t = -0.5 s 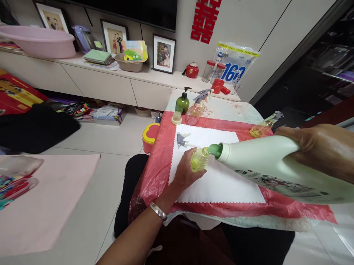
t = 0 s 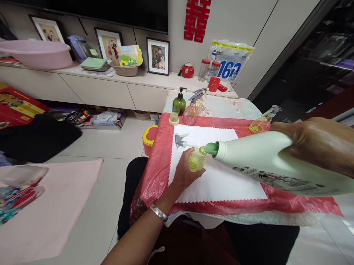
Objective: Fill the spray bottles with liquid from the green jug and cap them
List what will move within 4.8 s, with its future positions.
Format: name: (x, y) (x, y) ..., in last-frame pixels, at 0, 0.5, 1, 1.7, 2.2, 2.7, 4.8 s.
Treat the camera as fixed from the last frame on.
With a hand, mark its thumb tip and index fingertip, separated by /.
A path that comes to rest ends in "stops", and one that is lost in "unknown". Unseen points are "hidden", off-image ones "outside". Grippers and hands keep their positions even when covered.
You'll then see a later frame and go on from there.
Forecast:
pale green detergent jug: (264, 158) (260, 153) (247, 122) (238, 130) (241, 131) stops
left hand: (203, 170)/(193, 149) (202, 169)/(189, 148) (202, 167)/(188, 149) (179, 152)/(183, 147) (185, 150)/(185, 151) (181, 147)/(183, 141) unknown

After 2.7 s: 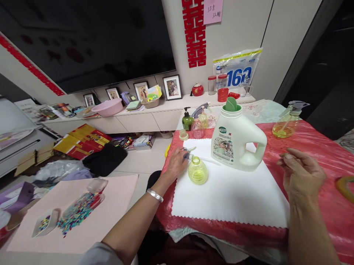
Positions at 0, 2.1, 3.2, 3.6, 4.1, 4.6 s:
right hand: (282, 157)/(288, 150) (265, 158)/(270, 150) (203, 180)/(195, 161) (203, 179)/(197, 160) (202, 179)/(195, 161) (200, 180)/(197, 160)

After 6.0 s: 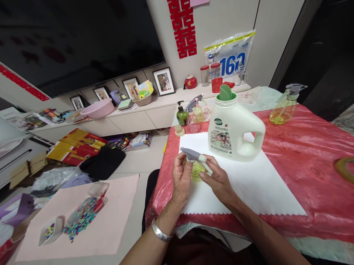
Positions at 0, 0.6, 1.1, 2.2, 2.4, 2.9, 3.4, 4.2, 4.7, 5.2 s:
left hand: (191, 161)/(188, 155) (192, 162)/(189, 153) (191, 161)/(187, 155) (191, 161)/(189, 156) (195, 164)/(188, 154) (192, 162)/(188, 155) (196, 162)/(188, 154) (194, 161)/(190, 156) (196, 170)/(193, 160) (200, 176)/(194, 160)
right hand: (200, 172)/(196, 159) (200, 173)/(196, 163) (200, 173)/(196, 156) (199, 176)/(198, 159) (199, 176)/(198, 157) (198, 177)/(197, 157) (197, 178)/(197, 155) (198, 175)/(199, 155) (195, 178)/(201, 153) (199, 176)/(207, 150)

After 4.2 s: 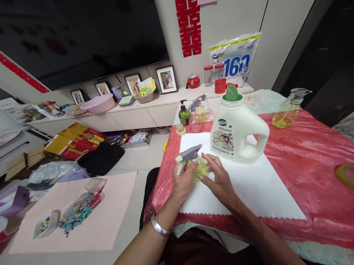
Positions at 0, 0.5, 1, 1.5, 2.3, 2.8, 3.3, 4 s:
yellow ribbed spray bottle: (200, 170) (197, 169) (204, 169) (203, 175) (318, 154) (299, 126) (300, 125) (302, 125)
grey spray head with pale yellow trigger: (190, 154) (191, 152) (199, 150) (210, 153) outside (322, 106) (322, 105) (323, 103)
left hand: (197, 161)/(192, 155) (197, 170)/(194, 160) (202, 176)/(195, 160) (191, 174)/(201, 168) (194, 166)/(196, 158) (191, 164)/(191, 157) (191, 164)/(191, 157) (188, 160)/(192, 156)
right hand: (200, 175)/(201, 155) (196, 178)/(203, 153) (200, 177)/(209, 150) (200, 187)/(208, 155) (295, 154)/(325, 140) (285, 124)/(327, 110) unknown

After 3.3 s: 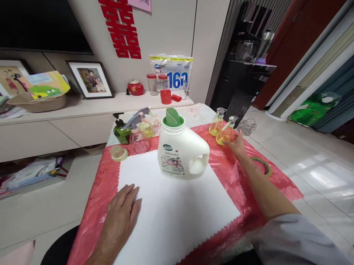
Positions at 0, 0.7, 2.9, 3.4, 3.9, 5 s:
clear pink spray bottle: (139, 141) (139, 141) hidden hidden (164, 211) (161, 215)
grey spray head with pink trigger: (136, 119) (136, 119) hidden (128, 221) (122, 223) (68, 219)

